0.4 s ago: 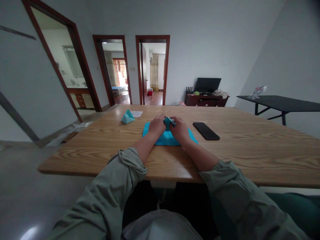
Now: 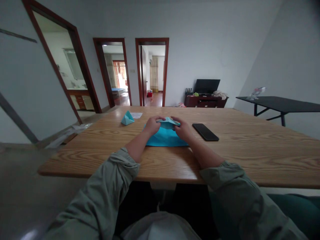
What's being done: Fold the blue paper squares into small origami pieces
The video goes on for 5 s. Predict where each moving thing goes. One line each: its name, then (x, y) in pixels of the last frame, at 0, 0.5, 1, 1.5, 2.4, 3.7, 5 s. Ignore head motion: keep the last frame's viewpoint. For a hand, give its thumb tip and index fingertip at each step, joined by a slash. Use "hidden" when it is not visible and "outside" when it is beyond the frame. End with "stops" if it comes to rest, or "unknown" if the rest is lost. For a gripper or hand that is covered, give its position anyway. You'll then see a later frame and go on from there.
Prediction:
light blue origami paper: (169, 123) (169, 126) (167, 123) (167, 121) (169, 120) (169, 120) (170, 114)
left hand: (159, 124)/(166, 120) (160, 123)/(164, 121) (167, 118)/(166, 122) (171, 125)/(170, 123) (167, 123)/(164, 119) (167, 120)/(166, 119) (171, 124)/(169, 123)
right hand: (174, 126)/(170, 117) (174, 125)/(168, 124) (171, 125)/(172, 120) (169, 125)/(169, 120) (170, 125)/(170, 124) (172, 122)/(171, 122) (172, 123)/(172, 127)

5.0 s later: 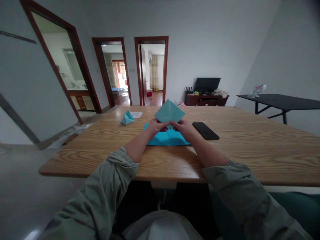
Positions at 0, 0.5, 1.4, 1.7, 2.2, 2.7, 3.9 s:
light blue origami paper: (169, 113) (169, 114) (170, 117) (168, 118) (169, 119) (166, 122) (166, 121)
left hand: (170, 123)/(168, 122) (166, 116)/(165, 121) (172, 126)/(168, 116) (167, 125)/(169, 115) (164, 122)/(165, 120) (155, 122)/(160, 120) (162, 127)/(162, 124)
right hand: (171, 122)/(172, 126) (170, 122)/(173, 128) (166, 129)/(163, 125) (169, 126)/(164, 121) (172, 123)/(174, 125) (177, 124)/(175, 121) (177, 123)/(175, 118)

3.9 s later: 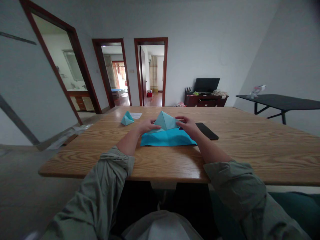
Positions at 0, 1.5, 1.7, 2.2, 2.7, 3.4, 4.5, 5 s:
light blue origami paper: (166, 121) (165, 117) (167, 117) (165, 109) (161, 112) (160, 116) (164, 121) (161, 121)
left hand: (161, 128)/(162, 124) (167, 124)/(165, 121) (167, 123)/(165, 120) (169, 120)/(165, 116) (158, 113)/(156, 111) (157, 111)/(155, 112) (150, 116)/(149, 111) (147, 112)/(145, 108)
right hand: (176, 123)/(175, 118) (169, 125)/(172, 118) (170, 124)/(171, 124) (167, 128)/(165, 120) (166, 128)/(163, 119) (171, 128)/(169, 124) (178, 117)/(178, 120) (176, 119)/(176, 120)

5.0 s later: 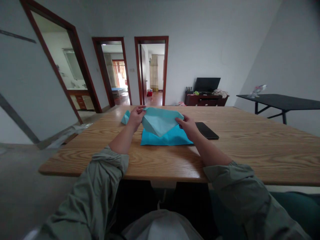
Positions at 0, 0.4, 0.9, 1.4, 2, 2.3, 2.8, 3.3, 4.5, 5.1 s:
left hand: (147, 111)/(145, 107) (147, 112)/(146, 105) (147, 111)/(147, 106) (145, 110)/(144, 105) (148, 111)/(148, 107) (149, 111)/(148, 106) (144, 108)/(143, 104) (148, 109)/(148, 114) (147, 110)/(147, 112) (155, 121)/(151, 110)
right hand: (176, 119)/(176, 119) (174, 123)/(173, 120) (175, 124)/(174, 121) (174, 129)/(172, 117) (174, 126)/(171, 120) (175, 126)/(172, 123) (176, 122)/(175, 123) (180, 115)/(181, 118) (175, 120)/(174, 120) (183, 114)/(176, 117)

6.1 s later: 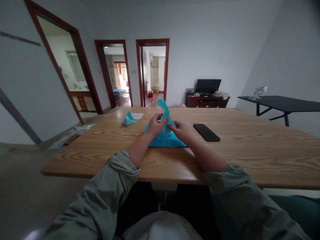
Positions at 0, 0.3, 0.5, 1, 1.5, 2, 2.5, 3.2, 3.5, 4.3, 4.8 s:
light blue origami paper: (165, 117) (170, 116) (169, 119) (169, 135) (169, 136) stops
left hand: (169, 119)/(166, 117) (163, 119)/(162, 114) (150, 118)/(149, 108) (146, 137)/(151, 131) (144, 137)/(150, 134) (152, 133)/(150, 132) (171, 138)/(169, 132) (164, 133)/(160, 128) (160, 131)/(155, 126) (151, 126)/(147, 123) (152, 129)/(150, 121)
right hand: (168, 126)/(169, 128) (176, 121)/(177, 124) (190, 119)/(190, 121) (189, 137)/(193, 139) (188, 138)/(193, 140) (188, 138)/(193, 139) (188, 137)/(194, 135) (167, 134)/(170, 129) unknown

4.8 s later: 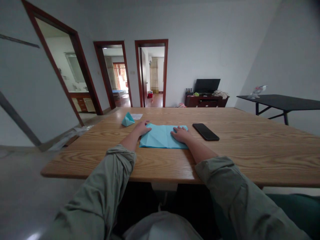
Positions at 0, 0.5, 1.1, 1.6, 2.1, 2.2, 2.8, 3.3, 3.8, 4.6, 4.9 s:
left hand: (151, 129)/(149, 121) (152, 128)/(155, 124) (153, 129)/(154, 125) (153, 130)/(154, 125) (151, 128)/(151, 127) (151, 127)/(150, 126) (144, 127)/(144, 126) (169, 138)/(167, 132) (156, 130)/(151, 126) (161, 133)/(159, 127) (164, 134)/(161, 129)
right hand: (171, 132)/(174, 128) (171, 132)/(174, 128) (171, 132)/(174, 128) (172, 132)/(174, 128) (172, 132)/(174, 128) (171, 132)/(174, 128) (171, 133)/(173, 129) (170, 133)/(171, 129) (177, 130)/(180, 127) (180, 129)/(181, 125) (166, 134)/(167, 130)

